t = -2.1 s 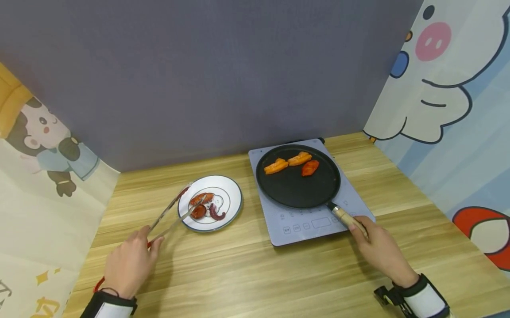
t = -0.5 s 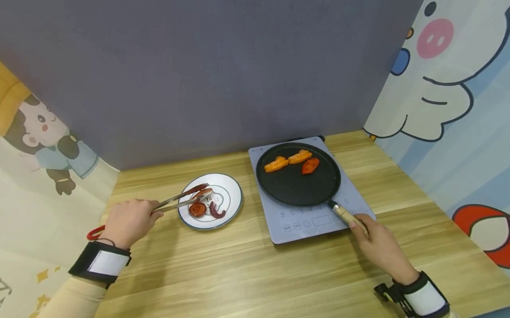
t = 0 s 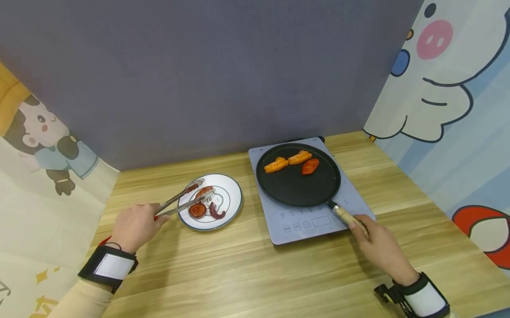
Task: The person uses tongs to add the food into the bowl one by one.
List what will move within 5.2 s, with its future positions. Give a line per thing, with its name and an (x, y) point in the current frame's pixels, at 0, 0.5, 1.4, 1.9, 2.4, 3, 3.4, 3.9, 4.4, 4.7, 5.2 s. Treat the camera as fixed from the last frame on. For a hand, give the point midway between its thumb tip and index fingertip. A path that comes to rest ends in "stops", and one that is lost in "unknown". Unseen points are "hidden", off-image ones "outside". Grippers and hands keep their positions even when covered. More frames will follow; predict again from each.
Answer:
metal tongs with red handle: (163, 210) (167, 210) (169, 211) (169, 212) (171, 210) (174, 208) (182, 206) (199, 201) (220, 197) (228, 197) (241, 197)
reddish-brown chicken wing: (202, 193) (198, 188) (204, 187) (203, 187) (204, 184) (208, 181) (218, 178) (236, 173) (258, 172) (265, 173) (275, 178)
left hand: (163, 219) (165, 220) (168, 221) (168, 221) (170, 219) (173, 216) (181, 214) (198, 209) (217, 206) (225, 206) (236, 204)

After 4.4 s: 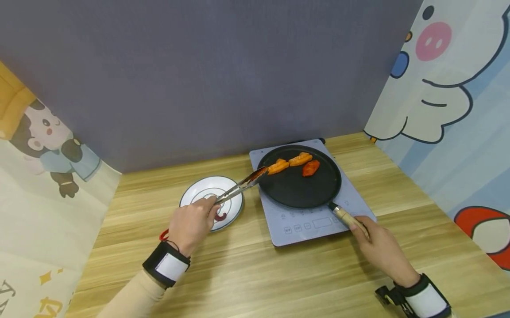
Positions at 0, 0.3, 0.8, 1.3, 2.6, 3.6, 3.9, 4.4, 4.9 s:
metal tongs with red handle: (221, 199) (229, 198) (241, 198) (244, 197) (254, 193) (251, 198) (251, 199) (250, 207) (246, 222)
reddish-brown chicken wing: (258, 173) (266, 174) (276, 179) (278, 179) (285, 178) stops
left hand: (218, 207) (226, 207) (237, 206) (237, 205) (248, 195) (248, 203) (249, 205) (248, 213) (244, 228)

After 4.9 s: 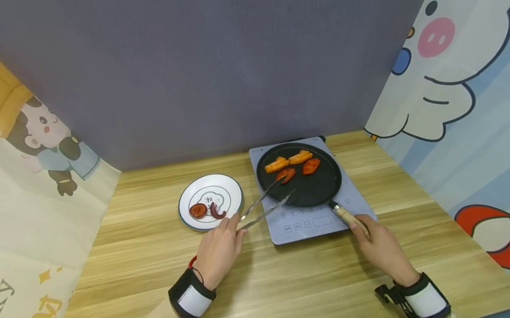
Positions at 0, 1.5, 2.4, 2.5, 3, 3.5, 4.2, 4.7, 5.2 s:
metal tongs with red handle: (245, 221) (201, 243) (182, 248) (183, 249) (191, 241) (188, 245) (195, 236) stops
purple octopus tentacle: (216, 213) (216, 213) (216, 213) (216, 213) (218, 209) (216, 207) (221, 201) stops
left hand: (244, 227) (199, 248) (180, 254) (180, 254) (187, 250) (185, 256) (190, 247) stops

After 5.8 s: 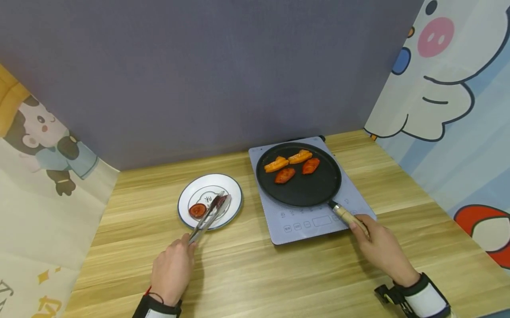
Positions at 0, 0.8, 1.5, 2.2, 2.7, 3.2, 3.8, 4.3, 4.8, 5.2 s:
metal tongs with red handle: (194, 236) (197, 233) (219, 223) (241, 216) (253, 211) (266, 207) (280, 205) (284, 204) (285, 202) (288, 200)
purple octopus tentacle: (222, 201) (227, 196) (250, 187) (273, 187) (289, 183) (302, 183) (314, 183) (318, 182) (318, 181) (321, 179)
left hand: (193, 247) (197, 242) (218, 229) (238, 225) (251, 220) (264, 216) (277, 212) (281, 214) (283, 211) (287, 207)

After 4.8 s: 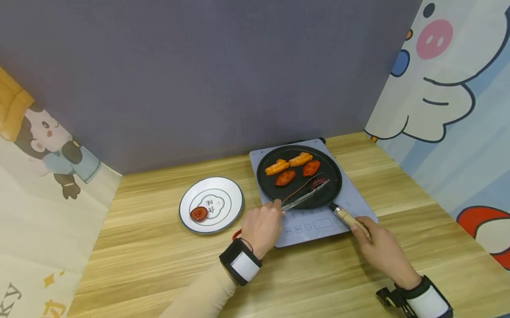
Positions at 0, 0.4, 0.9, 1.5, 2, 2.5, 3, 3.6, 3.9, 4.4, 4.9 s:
metal tongs with red handle: (285, 204) (289, 202) (290, 201) (291, 202) (291, 203) (292, 203) (291, 206) (288, 211) (284, 217) (279, 228) (258, 240)
left hand: (283, 213) (288, 208) (289, 208) (288, 209) (288, 206) (288, 206) (289, 211) (286, 218) (282, 221) (277, 231) (257, 243)

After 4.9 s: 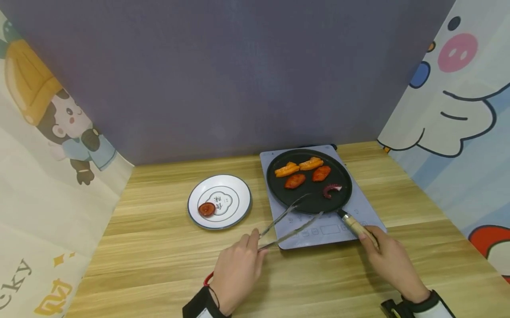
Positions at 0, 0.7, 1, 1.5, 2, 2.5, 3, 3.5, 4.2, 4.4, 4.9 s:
metal tongs with red handle: (265, 239) (225, 244) (212, 245) (199, 248) (187, 248) (178, 246) (177, 244) (178, 242) (186, 237) (191, 233) (198, 228)
round red food slice: (206, 209) (206, 209) (206, 209) (206, 209) (206, 209) (206, 209) (206, 209) (207, 209) (214, 206) (218, 204) (225, 202)
left hand: (264, 243) (225, 246) (213, 246) (198, 250) (186, 250) (175, 250) (174, 249) (176, 251) (184, 246) (189, 243) (195, 236)

